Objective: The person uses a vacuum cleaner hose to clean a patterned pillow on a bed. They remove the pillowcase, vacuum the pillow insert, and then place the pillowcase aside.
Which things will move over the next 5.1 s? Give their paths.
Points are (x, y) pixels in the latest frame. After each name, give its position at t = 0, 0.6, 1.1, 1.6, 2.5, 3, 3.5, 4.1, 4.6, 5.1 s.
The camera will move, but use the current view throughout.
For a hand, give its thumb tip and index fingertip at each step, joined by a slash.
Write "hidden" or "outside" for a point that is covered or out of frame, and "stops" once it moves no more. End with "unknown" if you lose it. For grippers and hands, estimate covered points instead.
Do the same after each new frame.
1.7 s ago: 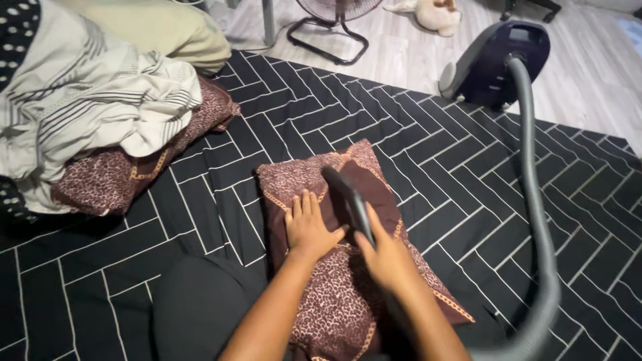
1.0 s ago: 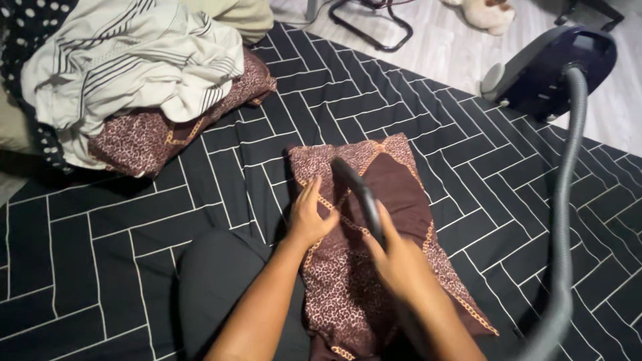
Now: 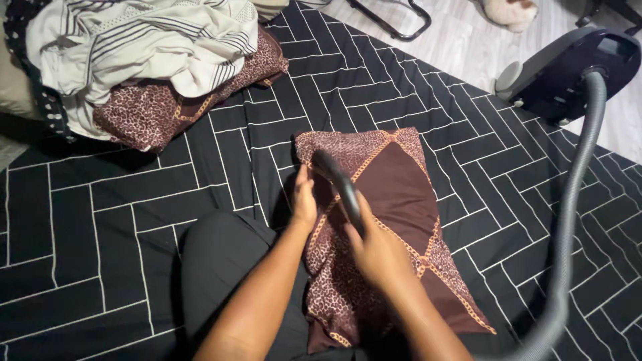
vacuum hose with black nozzle: (344, 189) (353, 226) (388, 264) (370, 184) (427, 259) (417, 199) (417, 160) (437, 180) (468, 276) (466, 239)
left hand: (308, 181)/(308, 164) (302, 179)/(301, 163) (321, 182)/(314, 159) (341, 200)/(334, 173) (370, 207)/(364, 182) (377, 210)/(369, 181) (377, 211)/(377, 197) (405, 223)/(403, 198) (412, 222)/(412, 200) (411, 222)/(407, 202)
right hand: (351, 234)/(364, 194) (362, 274)/(371, 226) (398, 313)/(408, 262) (372, 234)/(390, 198) (422, 304)/(444, 260) (413, 245)/(434, 212) (409, 195)/(433, 169) (426, 221)/(452, 196) (460, 316)/(483, 286) (458, 278)/(478, 250)

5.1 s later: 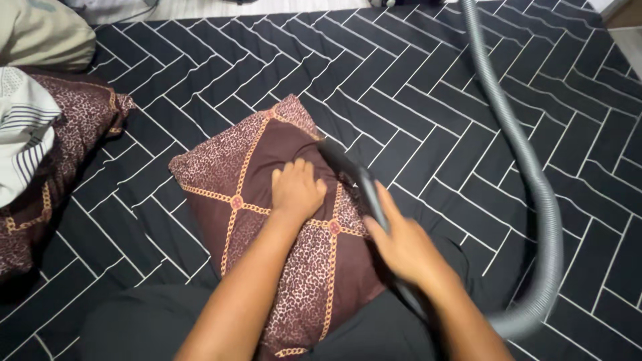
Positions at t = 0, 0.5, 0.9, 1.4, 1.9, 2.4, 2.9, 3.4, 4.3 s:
vacuum hose with black nozzle: (362, 179) (323, 130) (379, 211) (336, 175) (279, 140) (275, 169) (313, 235) (260, 181) (296, 232)
left hand: (320, 186)/(309, 168) (322, 187)/(299, 152) (323, 191)/(288, 154) (315, 208)/(275, 170) (293, 215)/(259, 173) (279, 214)/(238, 176) (281, 217)/(235, 174) (278, 216)/(221, 183) (276, 220)/(218, 188)
right hand: (369, 223)/(381, 183) (330, 166)/(341, 128) (385, 258)/(393, 209) (349, 231)/(358, 187) (288, 177)/(302, 138) (286, 211)/(297, 168) (326, 280)/(329, 223) (279, 229)/(285, 180) (316, 279)/(314, 221)

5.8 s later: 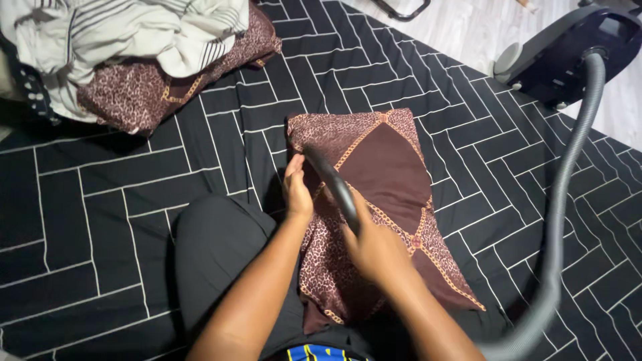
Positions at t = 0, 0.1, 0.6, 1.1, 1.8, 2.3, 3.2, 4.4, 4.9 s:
vacuum hose with black nozzle: (337, 186) (317, 164) (438, 219) (406, 195) (391, 160) (358, 166) (378, 210) (399, 191) (384, 212)
brown leopard-print pillow: (369, 216) (369, 215) (371, 214) (376, 218) (374, 219) (375, 218) (377, 216) (372, 205) (376, 202)
left hand: (296, 173)/(298, 156) (294, 172)/(294, 154) (360, 185)/(355, 157) (373, 195)/(354, 163) (396, 221)/(396, 192) (393, 223)/(399, 191) (368, 205)/(345, 165) (349, 195)/(330, 148) (350, 197)/(334, 149)
right hand: (347, 233)/(358, 190) (329, 207)/(341, 166) (422, 272)/(445, 235) (412, 236)/(437, 200) (397, 201)/(416, 166) (375, 212)/(396, 173) (394, 261)/(415, 221) (403, 205)/(414, 190) (404, 227)/(416, 212)

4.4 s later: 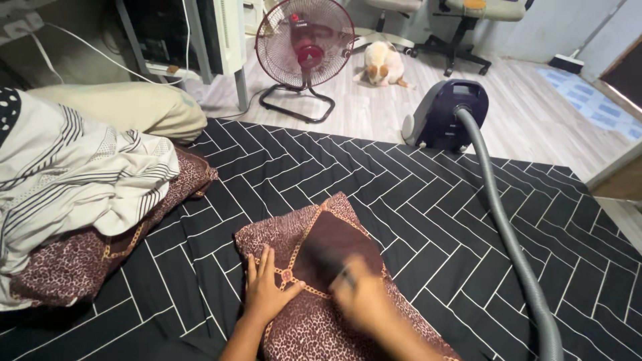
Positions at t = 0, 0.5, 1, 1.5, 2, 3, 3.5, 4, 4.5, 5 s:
vacuum hose with black nozzle: (336, 267) (333, 291) (380, 261) (342, 301) (330, 302) (314, 239) (336, 262) (369, 273) (381, 260) (361, 224)
left hand: (302, 285)/(270, 247) (303, 286)/(275, 246) (310, 302)/(295, 252) (286, 274)/(290, 250) (271, 261)/(275, 246) (252, 256)/(251, 240) (289, 265)/(283, 244) (332, 261)/(321, 236) (339, 251)/(329, 238) (350, 256)/(338, 230)
right hand: (343, 279)/(350, 260) (354, 298)/(361, 279) (376, 302)/(385, 295) (369, 298)/(372, 302) (359, 311)/(365, 295) (330, 267)/(336, 253) (356, 282)/(361, 270) (367, 287)/(385, 278) (381, 273)/(399, 273) (364, 236)/(379, 236)

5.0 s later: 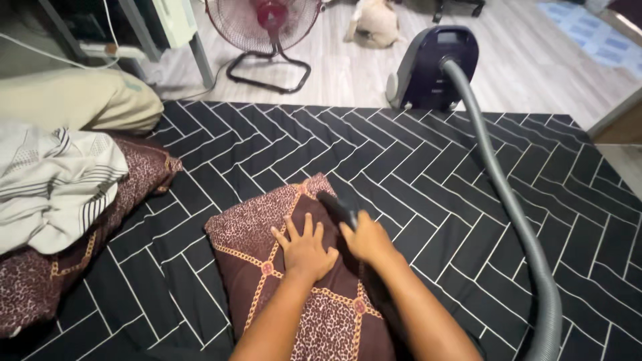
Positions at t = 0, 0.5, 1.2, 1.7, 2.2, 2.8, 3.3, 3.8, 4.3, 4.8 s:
vacuum hose with black nozzle: (342, 212) (359, 240) (319, 233) (331, 297) (291, 255) (258, 236) (242, 258) (401, 267) (414, 256) (351, 247)
brown leopard-print pillow: (299, 276) (294, 269) (295, 274) (303, 278) (303, 291) (311, 290) (312, 295) (316, 282) (272, 270) (297, 290)
left hand: (331, 249)/(317, 220) (326, 243)/(314, 212) (293, 244)/(272, 215) (281, 261)/(255, 227) (280, 278)/(239, 245) (268, 279)/(225, 249) (239, 280)/(225, 251) (292, 256)/(288, 253) (260, 215)/(261, 220) (324, 298)/(293, 261)
right hand: (345, 225)/(363, 223) (362, 258)/(377, 254) (323, 252)/(340, 245) (333, 314)/(352, 294) (294, 278)/(315, 267) (258, 253)/(282, 243) (248, 278)/(272, 266) (390, 295)/(410, 287) (406, 290)/(429, 284) (357, 263)/(370, 254)

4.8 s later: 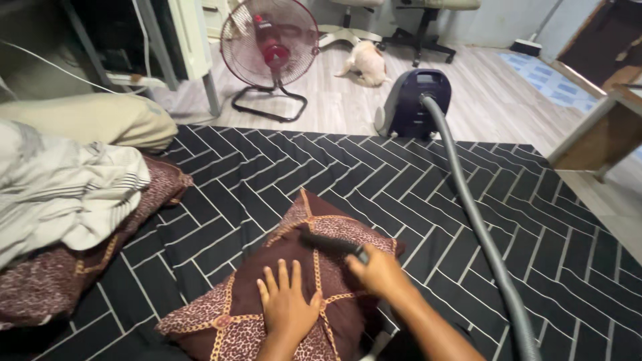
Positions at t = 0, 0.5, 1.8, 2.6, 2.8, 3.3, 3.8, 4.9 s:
vacuum hose with black nozzle: (344, 248) (358, 229) (329, 230) (330, 221) (294, 266) (325, 285) (345, 268) (335, 278)
left hand: (320, 292)/(292, 260) (303, 273)/(265, 254) (260, 267)/(261, 265) (264, 266)/(262, 267) (263, 265)/(262, 267) (282, 269)/(276, 252) (309, 278)/(287, 256) (311, 278)/(288, 256)
right hand: (349, 260)/(361, 255) (349, 248)/(364, 246) (331, 255)/(342, 251) (328, 243)/(340, 236) (315, 268)/(323, 260) (344, 296)/(359, 288) (355, 280)/(370, 276) (349, 290)/(364, 283)

